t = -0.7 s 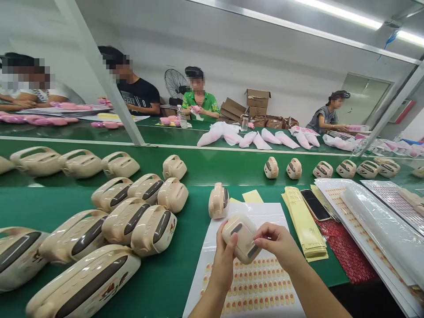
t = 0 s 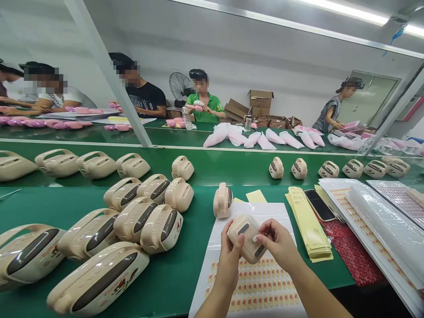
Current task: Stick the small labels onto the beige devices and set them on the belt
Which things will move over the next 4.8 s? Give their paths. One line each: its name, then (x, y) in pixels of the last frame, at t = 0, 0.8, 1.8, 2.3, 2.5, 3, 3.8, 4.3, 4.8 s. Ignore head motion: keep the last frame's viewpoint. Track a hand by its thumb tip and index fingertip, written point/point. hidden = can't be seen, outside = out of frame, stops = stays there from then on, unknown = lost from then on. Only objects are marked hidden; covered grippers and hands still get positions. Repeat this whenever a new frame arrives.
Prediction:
beige device with handle: (248, 238) (230, 247) (251, 256) (250, 254) (249, 255) (248, 256) (250, 259) (242, 257) (256, 279)
left hand: (240, 231)/(233, 220) (216, 245)/(220, 229) (234, 253)/(241, 240) (233, 254)/(243, 241) (233, 254)/(241, 242) (237, 255)/(244, 244) (238, 256)/(243, 243) (223, 255)/(229, 241) (255, 311)/(246, 257)
right hand: (255, 237)/(259, 234) (298, 200)/(299, 198) (271, 251)/(273, 258) (262, 252)/(266, 260) (262, 252)/(265, 259) (262, 260)/(262, 245) (280, 281)/(283, 250) (289, 299)/(284, 302) (276, 264)/(277, 266)

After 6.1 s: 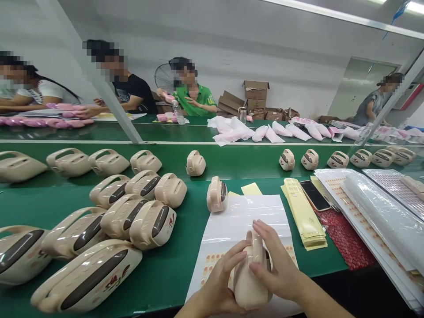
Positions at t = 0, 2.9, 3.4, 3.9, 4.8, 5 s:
beige device with handle: (252, 274) (270, 158) stops
beige device with handle: (195, 163) (233, 236) (230, 238) (231, 235) (233, 228) (234, 228)
left hand: (252, 311)/(243, 257) (209, 243)/(219, 228) (211, 243)/(212, 227) unknown
right hand: (253, 265)/(253, 229) (295, 195)/(297, 198) (295, 194)/(297, 194) (294, 188)/(296, 188) (243, 230)/(248, 222) (245, 231)/(249, 224)

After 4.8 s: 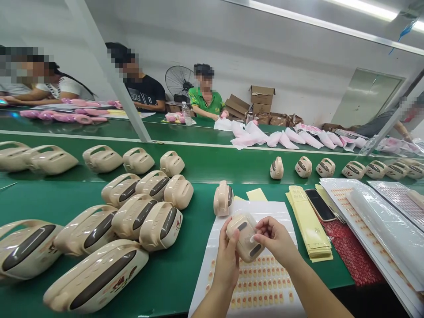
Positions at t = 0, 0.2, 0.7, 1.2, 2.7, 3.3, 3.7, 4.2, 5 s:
beige device with handle: (245, 237) (246, 236) (245, 235) (231, 246) (248, 252) (244, 252) (245, 253) (246, 253) (247, 256)
left hand: (235, 226)/(232, 218) (236, 226)/(232, 218) (236, 226)/(231, 218) (210, 245)/(215, 230) (233, 252)/(243, 241) (231, 252)/(239, 241) (234, 253)/(239, 241) (233, 253)/(240, 240) (236, 255)/(240, 242)
right hand: (251, 238)/(255, 230) (253, 239)/(256, 232) (252, 247)/(248, 249) (306, 189)/(307, 189) (261, 249)/(262, 260) (258, 250)/(260, 258) (257, 252)/(263, 260) (259, 251)/(261, 259) (259, 245)/(264, 226)

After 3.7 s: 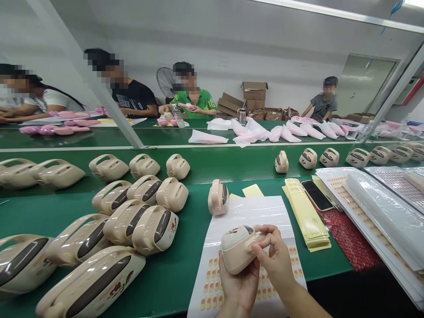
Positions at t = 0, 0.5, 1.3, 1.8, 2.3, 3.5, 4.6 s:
beige device with handle: (241, 248) (242, 248) (243, 251) (217, 250) (245, 273) (251, 291) (250, 284)
left hand: (231, 249)/(235, 237) (230, 249)/(236, 236) (234, 251)/(236, 238) (194, 256)/(207, 231) outside/(228, 254) outside/(240, 271) outside/(239, 269)
right hand: (252, 246)/(259, 254) (255, 245)/(257, 252) (254, 240)/(259, 221) (283, 298)/(278, 273) (272, 261)/(268, 267) (258, 274)/(254, 283) (252, 289)/(250, 240)

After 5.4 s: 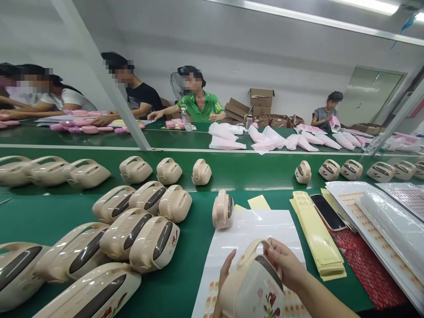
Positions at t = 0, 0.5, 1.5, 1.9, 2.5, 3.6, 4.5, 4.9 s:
beige device with handle: (253, 284) (272, 171) (284, 175) stops
beige device with handle: (223, 209) (223, 209) (233, 229) (266, 253) (232, 272) (249, 271) (243, 275) (242, 276)
right hand: (269, 245)/(269, 249) (271, 160)/(273, 160) (255, 218)/(247, 221) (278, 228)/(270, 229) (302, 251)/(293, 236) (266, 268)/(269, 276) outside/(275, 296) outside

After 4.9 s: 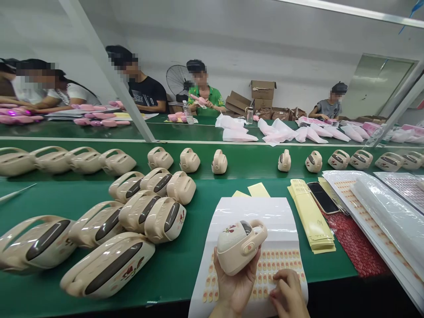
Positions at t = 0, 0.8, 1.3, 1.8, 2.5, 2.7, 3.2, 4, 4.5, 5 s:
beige device with handle: (240, 246) (238, 250) (245, 256) (249, 262) (250, 263) (249, 263) (250, 266) (255, 181) (268, 158) (268, 158)
beige device with handle: (219, 162) (219, 162) (219, 162) (219, 162) (219, 162) (219, 162) (219, 162) (219, 162) (219, 162) (228, 154)
left hand: (218, 252)/(239, 233) (222, 251)/(232, 237) (251, 290)/(237, 235) (252, 292)/(250, 248) (250, 293)/(250, 247) (250, 290)/(249, 247) (251, 290)/(252, 252) (247, 223)/(245, 208) (245, 225)/(248, 208) (240, 215)/(238, 201)
right hand: (273, 287)/(274, 294) (263, 258)/(259, 246) (274, 234)/(273, 237) (253, 248)/(257, 253) (259, 246)/(259, 256) (262, 255)/(254, 253) (249, 275)/(251, 227) (260, 172)/(265, 172) (269, 151)/(273, 148) (238, 157)/(238, 161)

